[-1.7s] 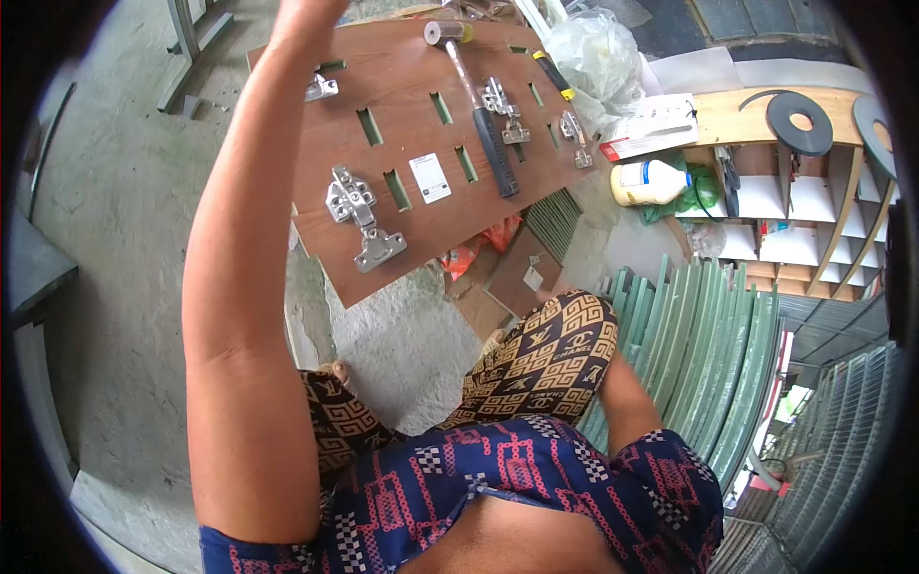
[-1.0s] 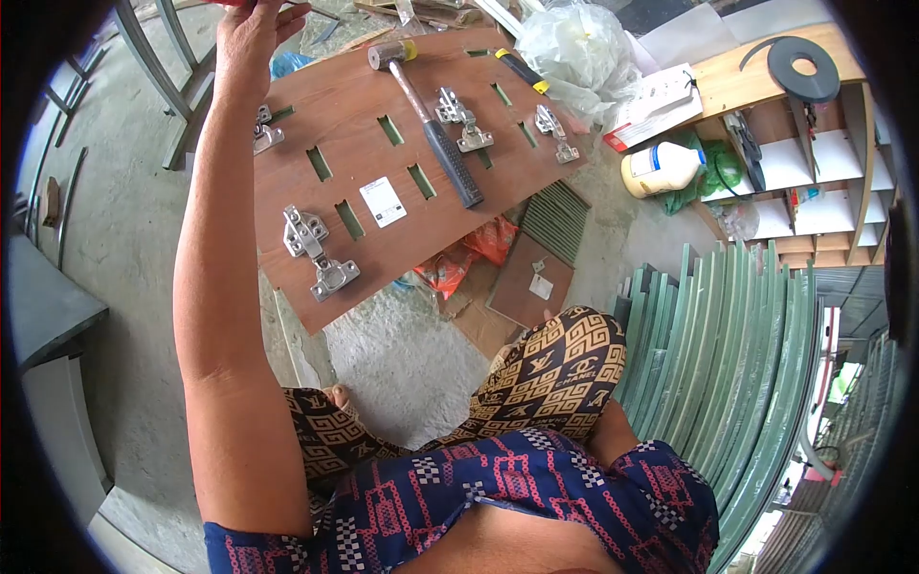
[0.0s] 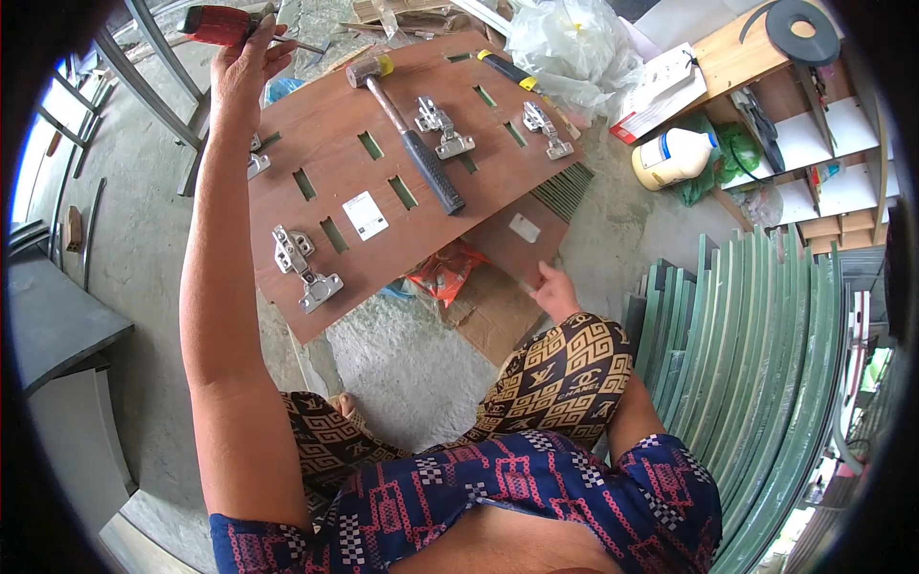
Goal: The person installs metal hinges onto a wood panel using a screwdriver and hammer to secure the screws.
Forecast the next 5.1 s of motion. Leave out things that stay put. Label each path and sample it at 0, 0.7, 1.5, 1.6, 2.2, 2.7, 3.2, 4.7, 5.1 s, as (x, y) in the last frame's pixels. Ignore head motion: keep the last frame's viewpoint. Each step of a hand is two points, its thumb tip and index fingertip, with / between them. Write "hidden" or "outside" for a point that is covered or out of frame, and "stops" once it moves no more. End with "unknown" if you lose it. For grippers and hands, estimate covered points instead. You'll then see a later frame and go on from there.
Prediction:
red and black screwdriver: (241, 29) (241, 41) outside outside outside outside outside outside outside
left hand: (264, 22)/(272, 22) (258, 43)/(270, 35) (359, 13)/(355, 2) (403, 12)/(394, 0) (459, 7)/(454, 4) (444, 14)/(441, 17) (450, 17)/(440, 19) (525, 8)/(518, 5) (535, 9)/(527, 7)
right hand: (543, 259)/(536, 256) (345, 32)/(356, 22) outside outside outside outside outside outside outside

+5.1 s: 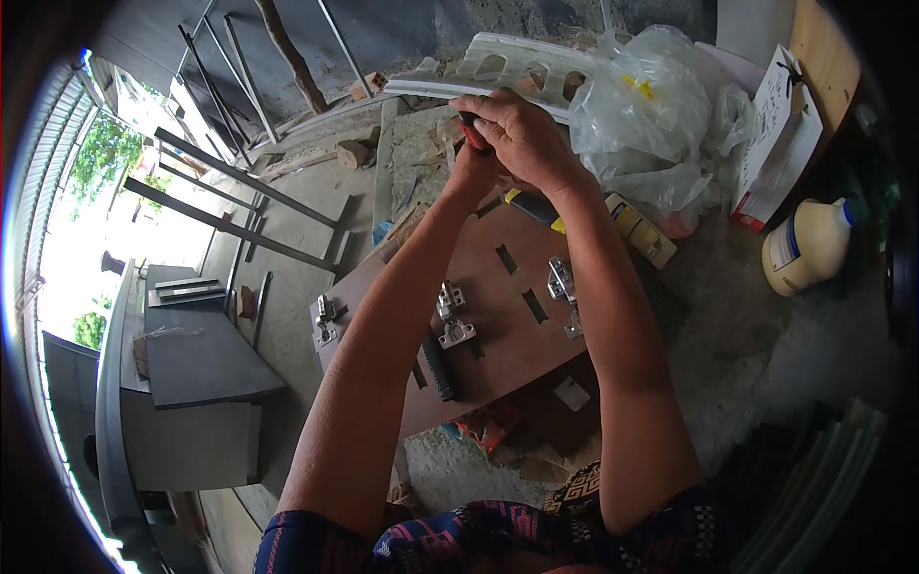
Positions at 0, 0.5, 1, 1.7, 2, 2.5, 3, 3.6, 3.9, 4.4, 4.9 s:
red and black screwdriver: (475, 139) (472, 142) (476, 144) (490, 148) (504, 155) (512, 178) (516, 185) (510, 191) (512, 192) (512, 187) (529, 190)
left hand: (510, 140)/(510, 134) (512, 141)/(508, 128) (520, 150)/(511, 133) (524, 156)/(514, 139) (540, 175)/(533, 170) (549, 199)/(545, 199) (552, 206)/(541, 203) (549, 209)/(542, 209) (547, 210)/(541, 207) (550, 211)/(545, 208) (561, 212)/(548, 207)
right hand: (473, 125)/(457, 103) (462, 136)/(471, 112) (457, 146)/(475, 122) (478, 147)/(488, 126) (483, 128)/(477, 108) (498, 164)/(484, 149) (486, 169)/(515, 147) (479, 178)/(504, 154) (478, 177)/(508, 152) (484, 169)/(494, 154) (496, 172)/(526, 147)

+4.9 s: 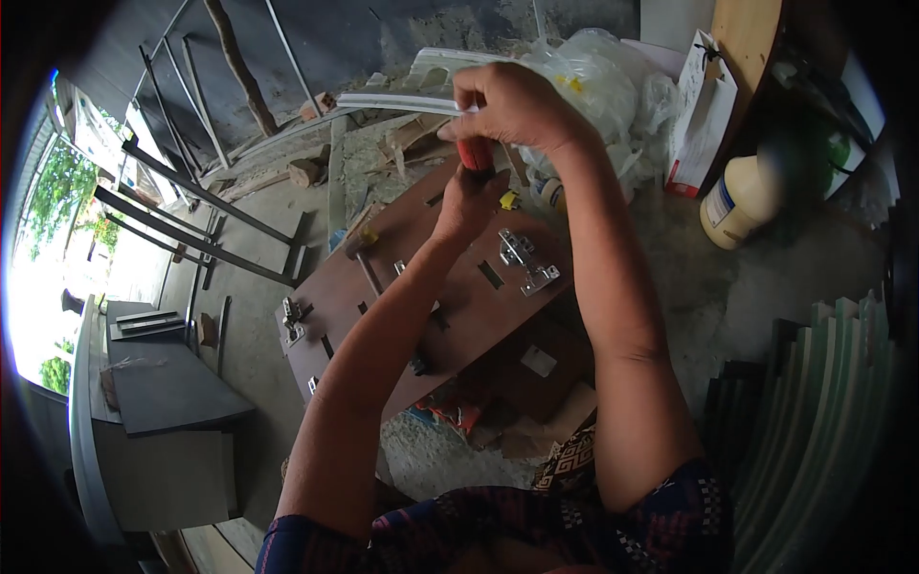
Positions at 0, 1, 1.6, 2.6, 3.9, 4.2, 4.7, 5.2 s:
red and black screwdriver: (477, 155) (542, 198) (537, 203) (533, 201) (453, 273) (455, 275) (444, 312) (427, 304)
left hand: (505, 177)/(494, 177) (567, 224)/(560, 234) (567, 229)/(559, 235) (567, 234)/(559, 234) (486, 294)/(486, 296) (487, 298)/(487, 296) (479, 321)/(478, 315) (464, 316)/(462, 296)
right hand: (451, 132)/(473, 114) (538, 180)/(531, 166) (537, 185)/(520, 168) (524, 176)/(525, 158) (444, 259)/(421, 250) (450, 266)/(434, 252) (414, 312)/(432, 279) (385, 298)/(412, 273)

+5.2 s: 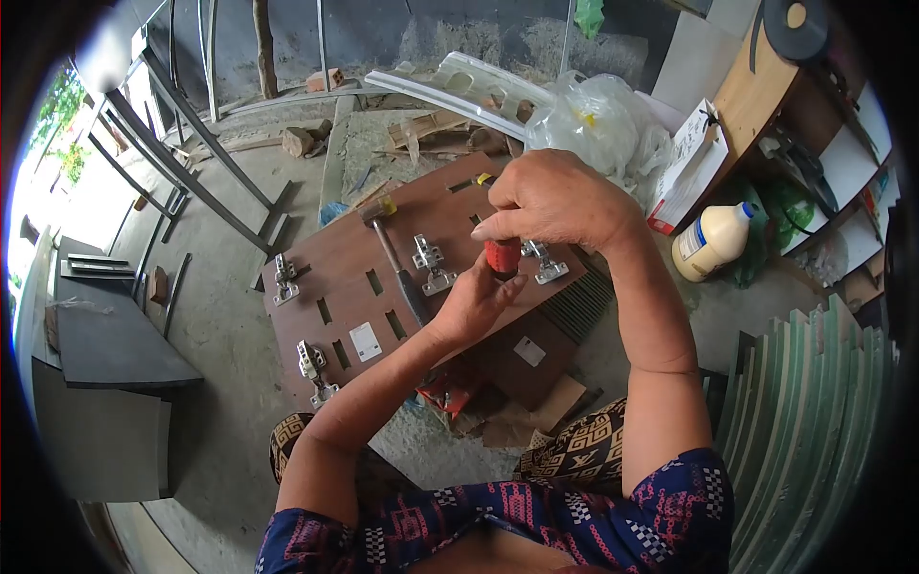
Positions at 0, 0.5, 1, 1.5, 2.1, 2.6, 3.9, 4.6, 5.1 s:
red and black screwdriver: (503, 258) (509, 261) (518, 264) (475, 204) (440, 195) (437, 200) (437, 206) (378, 194) (378, 196)
left hand: (519, 279)/(510, 265) (521, 282)/(517, 273) (517, 287)/(521, 277) (486, 233)/(482, 221) (452, 224)/(449, 210) (452, 221)/(446, 203) (456, 225)/(448, 209) (398, 204)/(397, 195) (396, 214)/(392, 203)
right hand: (500, 234)/(521, 220) (508, 246)/(522, 229) (529, 250)/(522, 233) (477, 180)/(477, 164) (436, 176)/(432, 163) (418, 179)/(446, 157) (424, 196)/(427, 175) (368, 179)/(366, 158) (359, 179)/(365, 164)

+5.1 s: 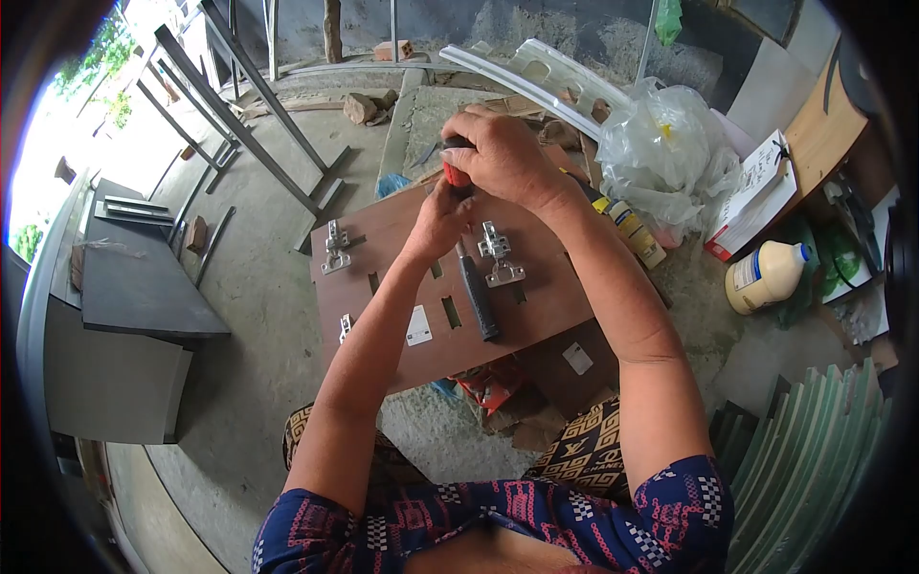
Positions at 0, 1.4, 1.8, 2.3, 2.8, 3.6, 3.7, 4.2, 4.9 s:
red and black screwdriver: (458, 175) (465, 179) (467, 180) (463, 188) (468, 185) (468, 194) (468, 193) (472, 196) (425, 179)
left hand: (472, 197)/(468, 184) (477, 199)/(473, 183) (479, 203)/(475, 187) (483, 207)/(478, 193) (484, 210)/(480, 204) (487, 216)/(478, 205) (488, 216)/(479, 205) (492, 217)/(481, 206) (452, 210)/(450, 200)
right hand: (445, 154)/(453, 139) (446, 155)/(468, 138) (453, 157)/(470, 141) (436, 169)/(475, 147) (461, 164)/(458, 147) (450, 178)/(486, 156) (449, 175)/(480, 154) (460, 179)/(481, 160) (424, 162)/(407, 143)

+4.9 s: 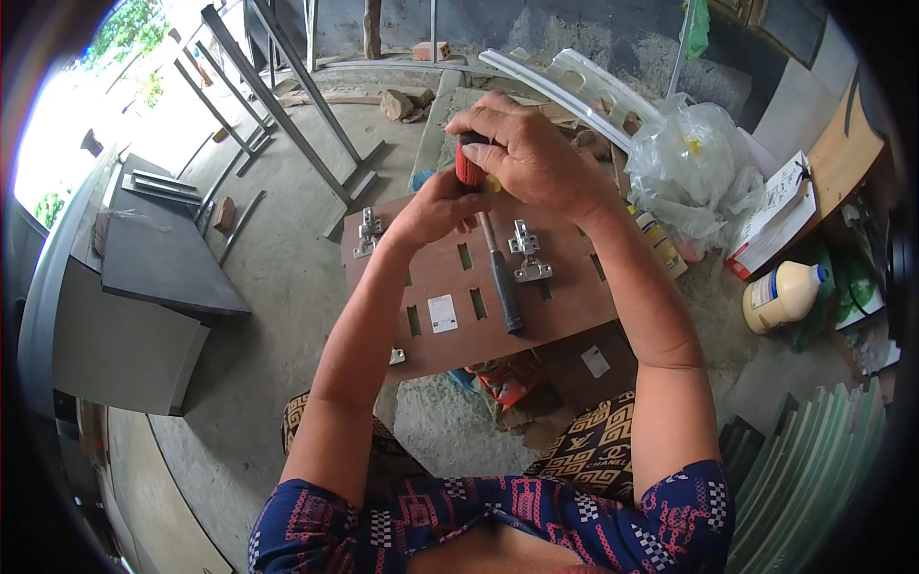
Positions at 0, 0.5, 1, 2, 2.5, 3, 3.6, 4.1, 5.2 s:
red and black screwdriver: (470, 168) (441, 200) (449, 208) (456, 206) (456, 207) (456, 204) (445, 203) (363, 232) (355, 239)
left hand: (491, 201)/(489, 192) (466, 222)/(468, 223) (473, 228)/(472, 225) (478, 229)/(477, 223) (477, 228)/(475, 214) (478, 226)/(475, 218) (473, 225)/(472, 217) (398, 251)/(400, 250) (385, 263)/(391, 235)
right hand: (472, 150)/(457, 131) (436, 184)/(420, 167) (429, 192)/(456, 172) (440, 192)/(447, 171) (432, 192)/(464, 170) (442, 197)/(450, 181) (407, 189)/(444, 161) (349, 221)/(334, 202) (325, 231)/(336, 210)

